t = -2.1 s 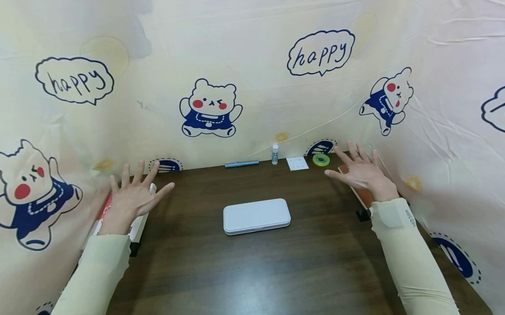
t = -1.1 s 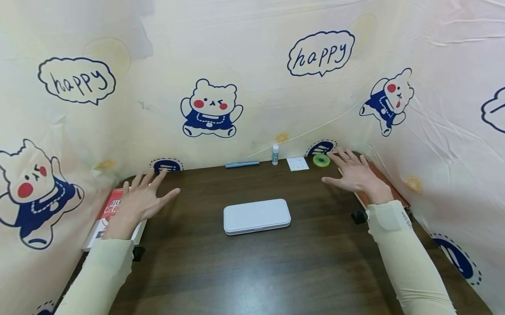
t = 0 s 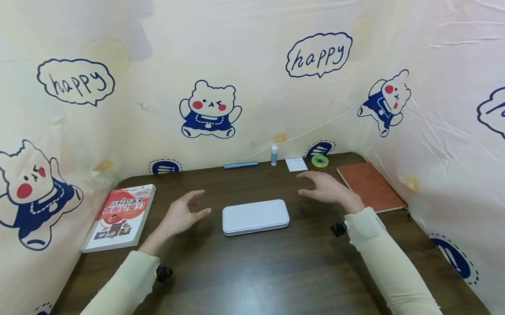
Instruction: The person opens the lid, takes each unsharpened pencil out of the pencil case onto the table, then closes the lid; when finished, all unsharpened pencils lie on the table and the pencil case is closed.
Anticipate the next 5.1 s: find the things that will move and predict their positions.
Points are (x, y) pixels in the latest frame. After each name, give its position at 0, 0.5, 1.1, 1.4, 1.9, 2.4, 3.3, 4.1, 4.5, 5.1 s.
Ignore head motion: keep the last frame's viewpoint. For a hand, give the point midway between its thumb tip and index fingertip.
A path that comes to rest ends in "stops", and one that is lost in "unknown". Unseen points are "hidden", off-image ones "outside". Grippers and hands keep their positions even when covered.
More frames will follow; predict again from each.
left hand: (198, 200) (213, 212) (224, 218) (226, 218) stops
right hand: (290, 185) (274, 196) (257, 213) (253, 217) (250, 218) stops

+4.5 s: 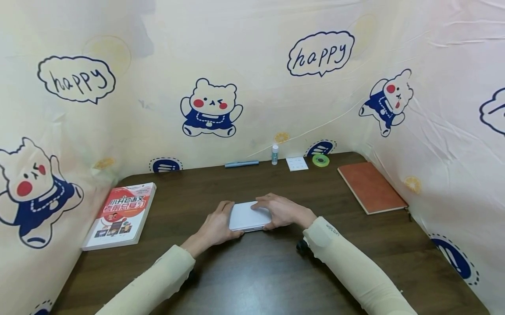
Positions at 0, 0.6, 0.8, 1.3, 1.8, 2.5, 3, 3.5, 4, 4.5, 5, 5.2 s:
white metal pencil case: (256, 216) (256, 216) (256, 216) (256, 216) (256, 216) (256, 215) (255, 212) (254, 208) stops
left hand: (230, 217) (230, 217) (231, 217) (230, 218) (231, 218) (227, 216) (221, 213) stops
right hand: (248, 218) (248, 218) (248, 218) (248, 218) (249, 218) (251, 211) (256, 196) (266, 184) (276, 189) (266, 206) (261, 213) (261, 213)

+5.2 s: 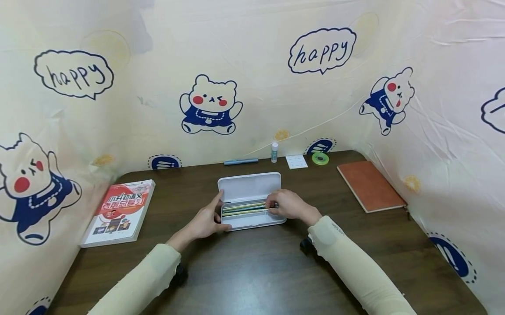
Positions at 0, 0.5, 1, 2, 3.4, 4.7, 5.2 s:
yellow unsharpened pencil: (248, 209) (255, 207) (281, 195) (314, 195) (308, 195) stops
right hand: (261, 211) (267, 205) (290, 194) (320, 194) (287, 195) (261, 211) (260, 211)

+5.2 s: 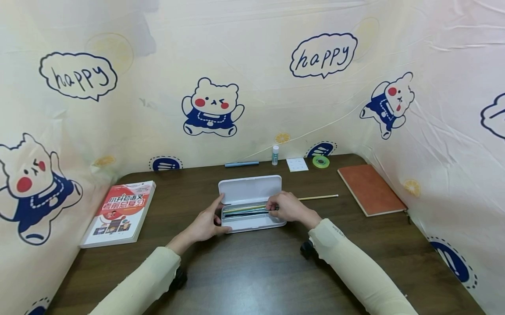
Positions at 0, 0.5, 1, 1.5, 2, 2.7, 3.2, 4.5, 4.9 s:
dark green unsharpened pencil: (249, 212) (260, 208) (283, 199) (306, 196) (310, 201) stops
right hand: (261, 213) (269, 205) (291, 198) (314, 196) (318, 201) (313, 198) (300, 195) (266, 212) (266, 214)

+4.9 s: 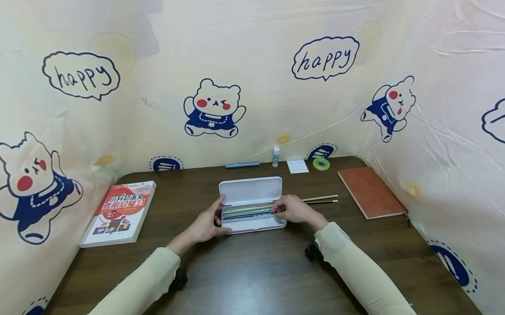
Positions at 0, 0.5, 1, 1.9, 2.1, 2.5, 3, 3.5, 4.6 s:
dark blue unsharpened pencil: (250, 214) (250, 214) (259, 211) (295, 201) (301, 201) (309, 204) (310, 206) (308, 206) hidden
right hand: (266, 215) (266, 215) (270, 209) (308, 199) (314, 199) (321, 202) (321, 203) (318, 202) (280, 204)

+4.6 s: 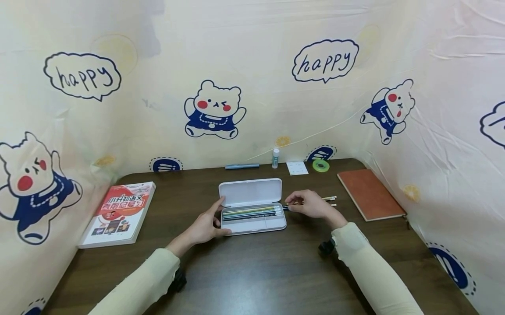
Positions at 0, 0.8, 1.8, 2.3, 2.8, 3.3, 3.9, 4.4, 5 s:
yellow unsharpened pencil: hidden hidden (251, 214) (251, 215) (262, 211) (288, 205) (308, 205) (310, 209) (310, 209)
right hand: (279, 205) (265, 211) (265, 215) (266, 215) (275, 209) (300, 203) (321, 205) (322, 206) (318, 205)

